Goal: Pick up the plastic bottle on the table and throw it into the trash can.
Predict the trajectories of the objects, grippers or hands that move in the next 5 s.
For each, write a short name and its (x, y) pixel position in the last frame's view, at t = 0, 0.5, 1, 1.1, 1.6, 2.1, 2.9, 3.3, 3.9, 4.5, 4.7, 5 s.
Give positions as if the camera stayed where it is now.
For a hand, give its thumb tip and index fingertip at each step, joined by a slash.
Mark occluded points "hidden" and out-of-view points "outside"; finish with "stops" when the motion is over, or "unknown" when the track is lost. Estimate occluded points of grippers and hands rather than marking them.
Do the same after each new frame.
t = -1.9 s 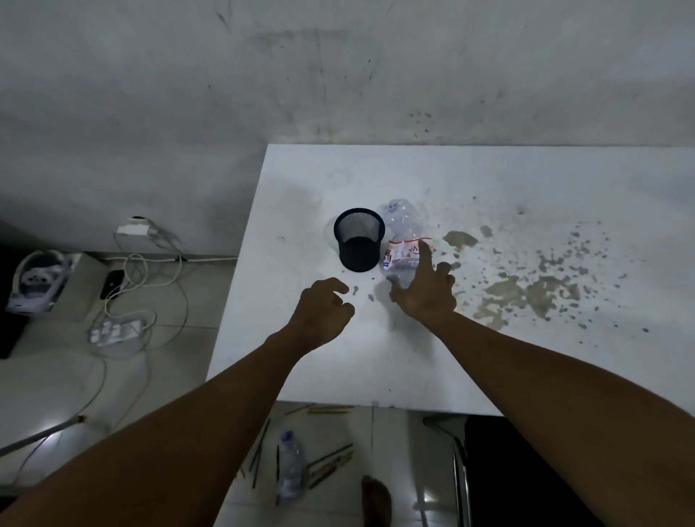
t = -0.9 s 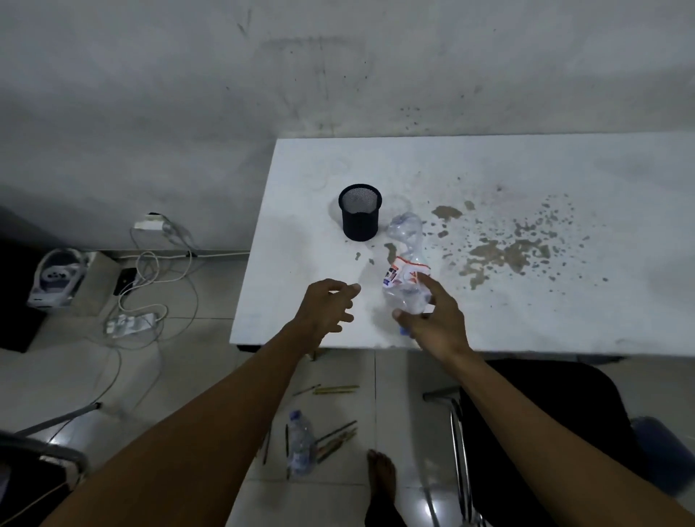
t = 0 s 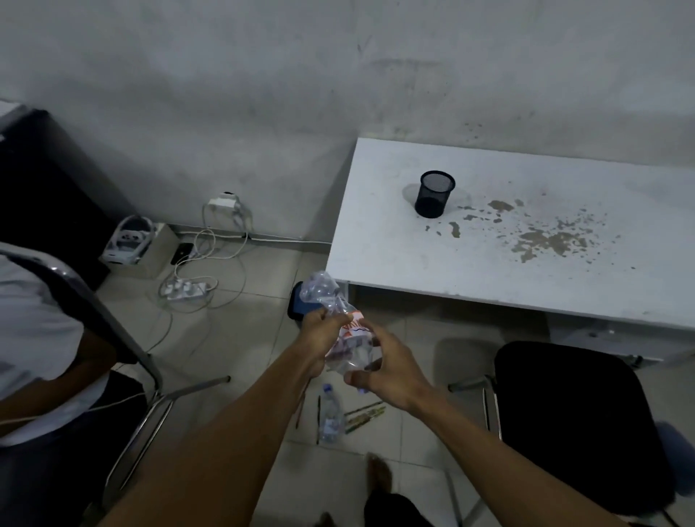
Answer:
crumpled plastic bottle with red and white label: (343, 326) (301, 338) (275, 361) (274, 368) (283, 387) (294, 380) (294, 347) (274, 334) (280, 324) stops
clear plastic bottle with blue cap: (330, 414) (330, 414) (330, 414) (330, 414) (330, 414) (329, 417) (334, 362) (316, 328) (309, 304) stops
blue trash can swing lid: (303, 302) (303, 302) (303, 302) (303, 302) (303, 302) (303, 302) (303, 302) (303, 302) (304, 296) (313, 291) stops
left hand: (350, 318)/(348, 318) (302, 330)/(295, 327) (279, 361)/(272, 356) (278, 368)/(273, 363) (287, 384)/(283, 378) (297, 376)/(295, 373) (295, 346)/(294, 340) (275, 333)/(275, 328) (280, 324)/(284, 318) stops
right hand: (342, 380)/(350, 327) (338, 380)/(340, 353) (354, 406)/(359, 401) (351, 411)/(355, 407) (334, 409)/(332, 408) (317, 410)/(335, 400) (328, 361)/(327, 356) (312, 326)/(316, 316) (306, 310)/(311, 294) (301, 310)/(309, 301) stops

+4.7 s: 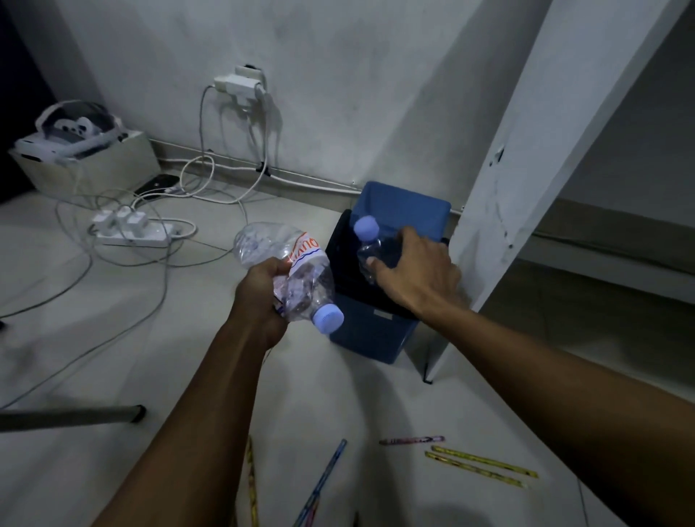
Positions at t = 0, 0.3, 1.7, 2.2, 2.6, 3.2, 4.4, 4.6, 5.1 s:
crumpled plastic bottle with red and white label: (291, 269) (294, 266) (390, 220) (448, 205) (433, 240) (399, 267) hidden hidden hidden
blue trash can swing lid: (402, 212) (401, 215) (413, 270) (413, 270) (392, 232) (400, 204) (399, 227) (398, 228) (389, 225)
left hand: (291, 265)/(306, 260) (294, 265)/(306, 261) (339, 192)/(393, 222) (336, 260)/(322, 220) (359, 255)/(368, 212) (352, 244)/(354, 204) (353, 248)/(361, 209) (353, 245)/(360, 208) (353, 247)/(354, 206)
right hand: (371, 256)/(396, 242) (375, 263)/(390, 244) (408, 222)/(421, 198) (473, 164)/(494, 155) (448, 215)/(472, 210) (379, 263)/(404, 239) (405, 274)/(412, 262) (398, 280)/(410, 268) (387, 266)/(409, 277)

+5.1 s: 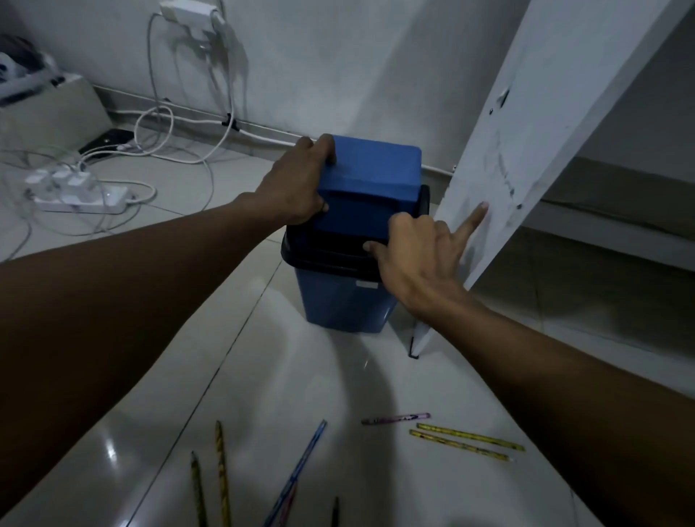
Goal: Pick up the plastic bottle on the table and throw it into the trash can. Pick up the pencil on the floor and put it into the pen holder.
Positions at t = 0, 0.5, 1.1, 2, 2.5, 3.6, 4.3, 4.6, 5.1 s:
blue trash can swing lid: (370, 180) (375, 185) (374, 168) (373, 195) (368, 218) stops
short olive green pencil: (198, 489) (198, 489) (198, 489) (198, 489) (198, 489) (198, 489) (179, 479) (195, 465) (228, 468)
yellow patterned pencil: (223, 474) (223, 474) (223, 474) (223, 474) (223, 474) (223, 474) (223, 474) (223, 474) (236, 461)
left hand: (329, 211)/(329, 160) (334, 212)/(336, 163) (324, 205)/(332, 160) (333, 205)/(335, 164) (337, 193)/(333, 177) (221, 448)/(217, 442) (188, 499)/(172, 504) (198, 480)/(178, 474) (235, 478)/(220, 487)
right hand: (369, 233)/(394, 246) (378, 265)/(379, 253) (320, 252)/(332, 254) (349, 273)/(362, 265) (371, 271)/(374, 247) (298, 463)/(300, 435) (314, 503)/(312, 499) (325, 509)/(318, 508) (339, 504)/(334, 500)

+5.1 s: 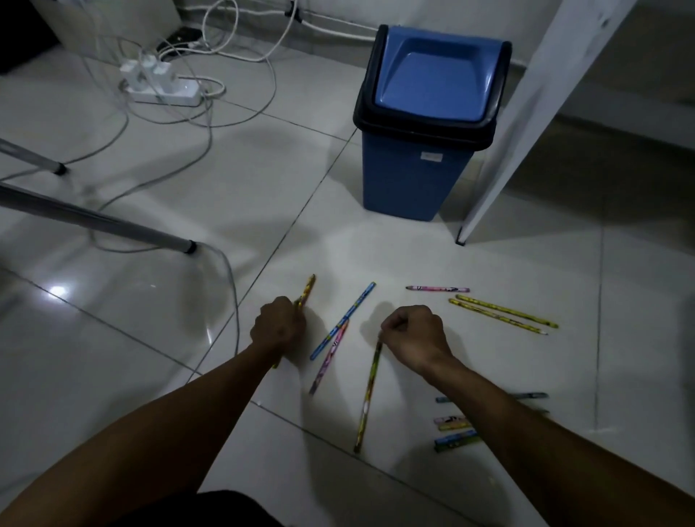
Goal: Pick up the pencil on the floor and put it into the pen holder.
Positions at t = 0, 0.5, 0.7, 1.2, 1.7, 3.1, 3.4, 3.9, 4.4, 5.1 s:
short olive green pencil: (293, 310) (292, 298) (288, 323) (297, 292) hidden hidden hidden hidden hidden hidden
yellow patterned pencil: (298, 312) (300, 302) (297, 321) (303, 290) (310, 308) (320, 318) (332, 313) (357, 294) hidden hidden
light blue patterned pencil: (343, 321) (341, 325) (343, 322) (326, 316) (301, 342) (326, 325) (328, 342) (345, 328) hidden hidden
pink patterned pencil: (329, 356) (329, 356) (329, 356) (329, 356) (327, 355) (328, 335) hidden hidden hidden hidden
long green and yellow pencil: (368, 394) (368, 394) (368, 394) (368, 394) (368, 394) (368, 394) (363, 381) (353, 343) (349, 277) (350, 307)
short pink and white pencil: (438, 289) (438, 289) (438, 289) (438, 289) (438, 289) (438, 289) (438, 289) (438, 289) (431, 289) (467, 275)
left hand: (301, 307)/(289, 314) (294, 303)/(301, 308) (290, 312)/(303, 314) (323, 289)/(316, 299) (320, 315)/(327, 320) (348, 316)/(348, 330) (355, 333)/(350, 340) (381, 326)/(377, 338) (394, 262)/(386, 277) (394, 290)/(390, 302)
right hand: (384, 332)/(380, 329) (352, 298)/(365, 299) (352, 303)/(362, 305) (333, 290)/(338, 298) (343, 323)/(346, 325) (353, 388)/(382, 384) (365, 388)/(381, 384) (365, 356)/(367, 375) (437, 292)/(433, 279) (462, 276)/(457, 268)

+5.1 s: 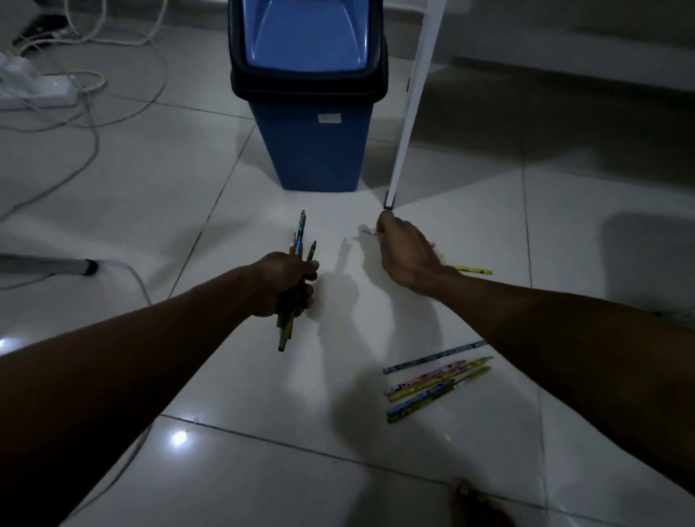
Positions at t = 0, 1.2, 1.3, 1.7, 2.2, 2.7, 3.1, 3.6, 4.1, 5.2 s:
long green and yellow pencil: (298, 296) (335, 284) (333, 284) (327, 284) (303, 296) (325, 303) hidden hidden hidden hidden
short pink and white pencil: (396, 238) (466, 266) (467, 266) hidden hidden hidden hidden hidden hidden hidden
yellow pencil: (465, 269) (441, 277) (440, 274) (447, 252) (452, 266) (457, 282) (528, 326) (557, 373) (532, 365) hidden
yellow pencil with white tip: (432, 279) (432, 279) (432, 279) (432, 279) (411, 281) (463, 287) (537, 351) (561, 406) (534, 399) hidden
dark blue patterned pencil: (434, 356) (434, 356) (434, 356) (434, 356) (434, 356) (434, 356) (434, 356) (424, 359) (419, 353) (350, 324)
left hand: (318, 268)/(315, 282) (358, 261)/(354, 275) (356, 261)/(352, 275) (349, 259)/(345, 274) (329, 276)/(327, 281) (354, 286)/(349, 293) (418, 311)/(391, 308) (493, 357)/(471, 320) (467, 322)/(459, 312) (398, 307)/(387, 309)
right hand: (389, 240)/(383, 233) (448, 275)/(442, 270) (452, 274)/(444, 267) (442, 260)/(447, 257) (411, 280)/(415, 272) (440, 282)/(452, 285) (497, 323)/(508, 340) (519, 365)/(535, 376) (490, 360)/(510, 370) (427, 365)/(444, 356)

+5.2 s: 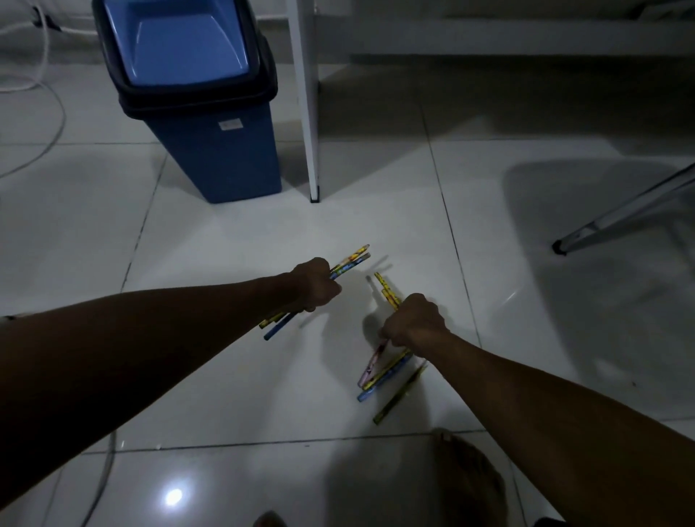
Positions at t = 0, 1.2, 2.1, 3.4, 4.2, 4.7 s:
dark blue patterned pencil: (295, 313) hidden (323, 336) (319, 317) hidden hidden
pink and white patterned pencil: (376, 356) (476, 369) (458, 383) (434, 317) hidden hidden
orange-yellow pencil: (388, 368) (395, 367) (362, 305) hidden hidden hidden
short blue pencil: (383, 379) (383, 379) (383, 379) (358, 285) hidden hidden
green patterned pencil: (401, 392) (401, 392) (409, 382) (431, 305) hidden hidden
left hand: (336, 287)/(325, 290) (427, 336)/(415, 321) (400, 309)/(371, 308) (370, 269)/(366, 273) outside outside
right hand: (376, 334)/(391, 323) (478, 338)/(480, 340) (436, 337)/(444, 349) (438, 272)/(433, 273) (224, 71)/(209, 81) outside

